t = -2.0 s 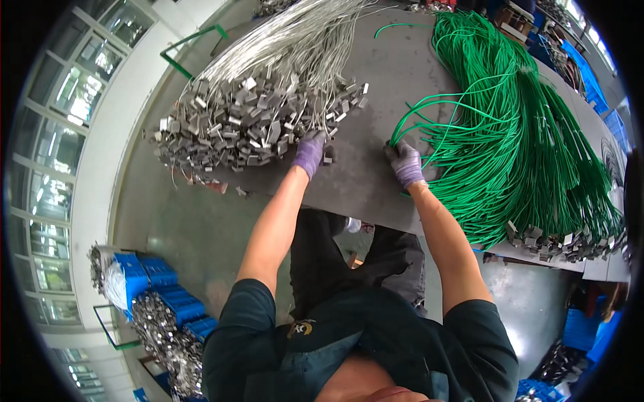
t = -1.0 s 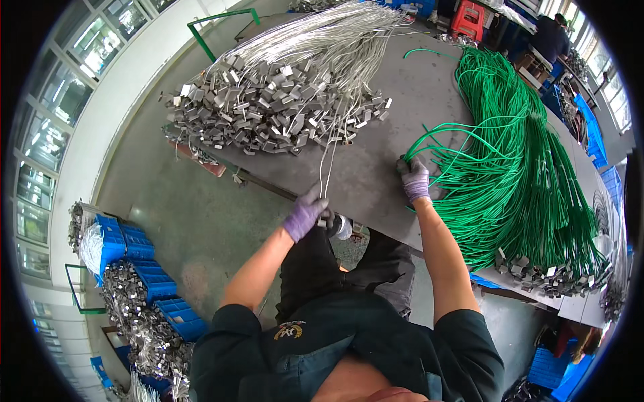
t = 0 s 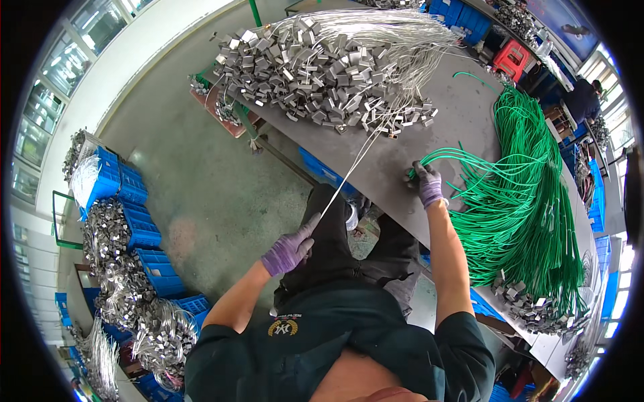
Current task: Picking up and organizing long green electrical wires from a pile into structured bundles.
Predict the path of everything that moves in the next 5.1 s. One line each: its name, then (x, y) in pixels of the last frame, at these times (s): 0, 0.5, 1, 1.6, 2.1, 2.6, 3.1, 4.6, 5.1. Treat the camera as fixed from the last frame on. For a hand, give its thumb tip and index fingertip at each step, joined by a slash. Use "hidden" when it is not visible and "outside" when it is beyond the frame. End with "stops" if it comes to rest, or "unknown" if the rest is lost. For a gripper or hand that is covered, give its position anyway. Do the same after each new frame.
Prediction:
pair of silver wires with metal end blocks: (362, 153) (366, 170) (343, 191) (324, 213) (337, 217) (365, 191) (371, 194) (363, 195) (340, 212)
pair of green wire sleeves: (471, 157) (464, 158) (457, 165) (450, 156) (463, 162) (473, 161) (480, 165) (473, 161) (447, 110)
pair of green wire sleeves: (475, 162) (469, 161) (462, 169) (455, 158) (468, 165) (476, 165) (483, 170) (475, 167) (450, 170)
left hand: (311, 243)/(316, 215) (319, 254)/(328, 227) (277, 282)/(281, 258) (267, 291)/(267, 288) (294, 259)/(294, 256) (294, 255)/(292, 258) (284, 260)/(285, 262) (283, 263)/(284, 266) (295, 254)/(295, 258)
right hand: (417, 163)/(415, 163) (390, 153)/(387, 153) (388, 133)/(382, 131) (375, 141)/(373, 143) (395, 148)/(391, 155) (427, 138)/(420, 135) (456, 130)/(448, 128) (440, 135)/(435, 133) (375, 177)/(371, 179)

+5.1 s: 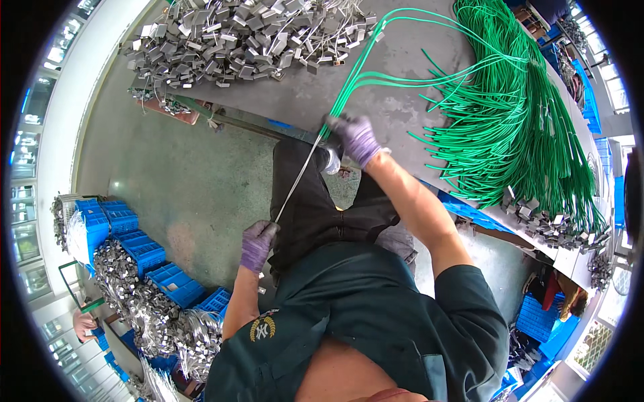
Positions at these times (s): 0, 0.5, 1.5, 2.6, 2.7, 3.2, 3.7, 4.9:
pair of silver wires with metal end blocks: (305, 167) (288, 179) (275, 173) (265, 166) (272, 152) (295, 176) (307, 192) hidden
pair of green wire sleeves: (392, 16) (368, 20) (348, 26) (342, 24) (352, 12) (378, 59) (358, 72) (323, 77)
pair of green wire sleeves: (418, 82) (413, 83) (425, 73) (416, 54) (432, 53) (421, 52) (404, 75) (393, 94)
left hand: (275, 226)/(278, 230) (271, 216)/(275, 218) (264, 221)/(269, 219) (258, 195)/(264, 201) (258, 194)/(264, 200) (296, 180)/(299, 186) (311, 192)/(312, 201) (312, 173)/(307, 167)
right hand: (329, 116)/(327, 118) (318, 109)/(317, 113) (320, 59)/(323, 68) (317, 51)/(320, 61) (339, 16)/(340, 27) (335, 106)/(336, 111) (330, 121)/(332, 125) (314, 148)/(316, 156)

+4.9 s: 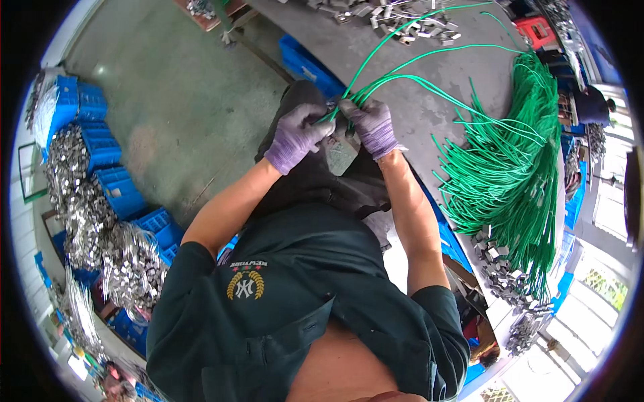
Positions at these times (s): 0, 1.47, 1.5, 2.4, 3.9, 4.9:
pair of green wire sleeves: (401, 45) (520, 103) (522, 106) (484, 16) (472, 70) (472, 70)
pair of green wire sleeves: (448, 97) (506, 119) (500, 112) (500, 100) (499, 90) (502, 92)
left hand: (332, 126)/(328, 117) (422, 131)/(429, 126) (426, 131)/(433, 128) (389, 54)/(388, 55) (397, 13)/(395, 12) (406, 13)/(406, 17)
right hand: (346, 102)/(343, 111) (458, 140)/(452, 137) stops

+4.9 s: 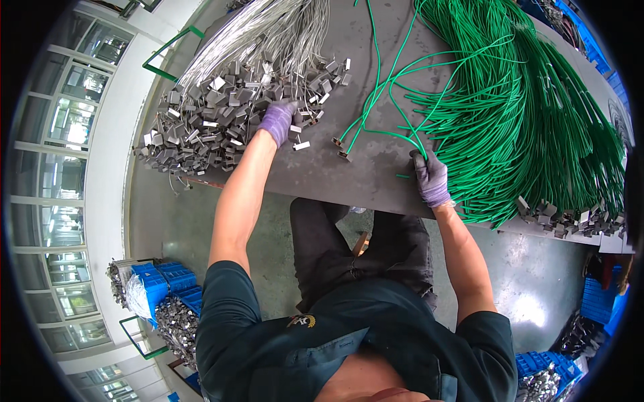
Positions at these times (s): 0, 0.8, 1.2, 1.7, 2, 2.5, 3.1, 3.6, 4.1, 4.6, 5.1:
pair of green wire sleeves: (413, 70) (405, 79) (404, 77) (401, 82) (381, 91) (376, 94) (374, 102) (362, 116) (371, 86) (358, 75) (352, 70)
pair of silver wires with metal end blocks: (300, 100) (284, 132) (284, 139) (282, 164) (291, 201) (302, 222) (299, 226) (294, 203) (309, 206) stops
left hand: (298, 101)/(302, 104) (288, 158)/(292, 159) (290, 167)/(294, 168) (292, 217)/(298, 216) (288, 287)/(293, 285) (301, 337)/(301, 336) (291, 320)/(294, 320) (294, 280)/(297, 281) (299, 292)/(303, 292) stops
right hand: (417, 156)/(415, 155) (423, 150)/(419, 148) (421, 141)/(415, 144) (417, 138)/(414, 143) (374, 138)/(367, 144) (307, 125)/(297, 132) (309, 131)/(301, 140) (292, 157)/(285, 160) (331, 93)/(326, 96) (339, 85)/(336, 86) (343, 85)/(344, 89)

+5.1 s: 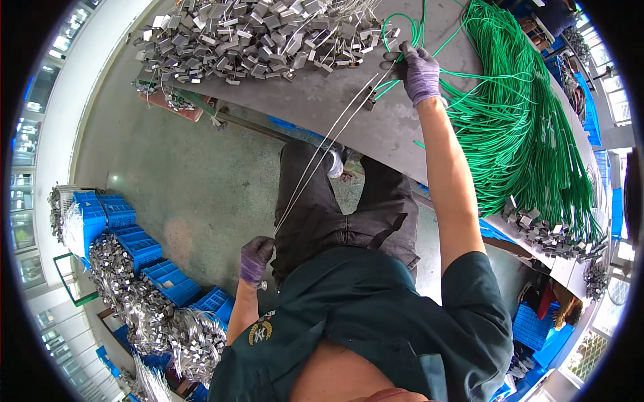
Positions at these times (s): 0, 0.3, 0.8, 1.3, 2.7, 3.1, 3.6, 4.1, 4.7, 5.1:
pair of green wire sleeves: (419, 35) (422, 35) (413, 43) (415, 50) (415, 54) (415, 44) (374, 19) (369, 35) (366, 33) outside
pair of silver wires with metal end blocks: (327, 146) (328, 146) (327, 148) (326, 151) (312, 172) (292, 199) (279, 214) (275, 209) (280, 204) (288, 150)
left hand: (273, 243)/(274, 244) (273, 243)/(274, 245) (273, 245)/(275, 247) (273, 242)/(275, 243) (279, 239)/(280, 241) (277, 235)/(277, 237) (276, 224)/(280, 224) (270, 224)/(275, 226) (269, 227)/(272, 229) (265, 218)/(269, 217)
right hand: (405, 43)/(400, 47) (409, 43)/(403, 47) (396, 49)/(388, 54) (393, 54)/(385, 58) (343, 112)/(338, 117) (327, 126)/(331, 132) (301, 145)/(309, 148) (303, 137)/(312, 143) (308, 125)/(314, 130) (354, 17)/(351, 24)

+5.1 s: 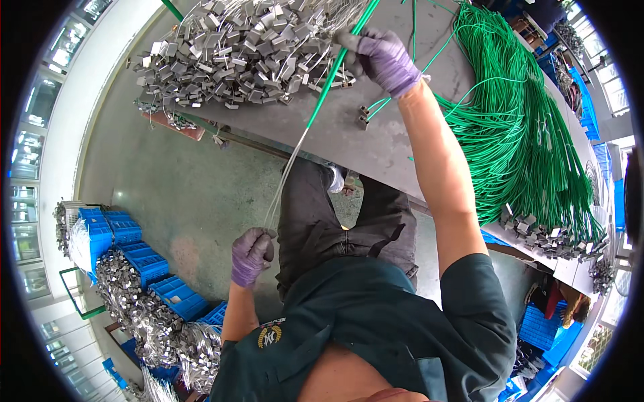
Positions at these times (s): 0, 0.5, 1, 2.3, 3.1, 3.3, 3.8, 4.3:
pair of green wire sleeves: (364, 18) (369, 23) (397, 36) (374, 70) (374, 70) (367, 72) (373, 75) (364, 73)
pair of silver wires with metal end blocks: (287, 173) (293, 177) (328, 141) (311, 173) (309, 168) (310, 172) (327, 170) (323, 167)
left hand: (267, 238)/(272, 236) (291, 200)/(295, 204) (312, 183)/(314, 190) (307, 164)/(307, 175) (302, 164)/(306, 170) (286, 147)/(297, 151) (313, 133)/(319, 129) (314, 153)/(313, 142)
right hand: (342, 42)/(340, 49) (330, 92)/(326, 95) (356, 79)/(360, 86) (336, 124)/(332, 118) (344, 115)/(347, 119) (333, 128)/(337, 132) (333, 128)/(335, 131) (337, 119)/(336, 120)

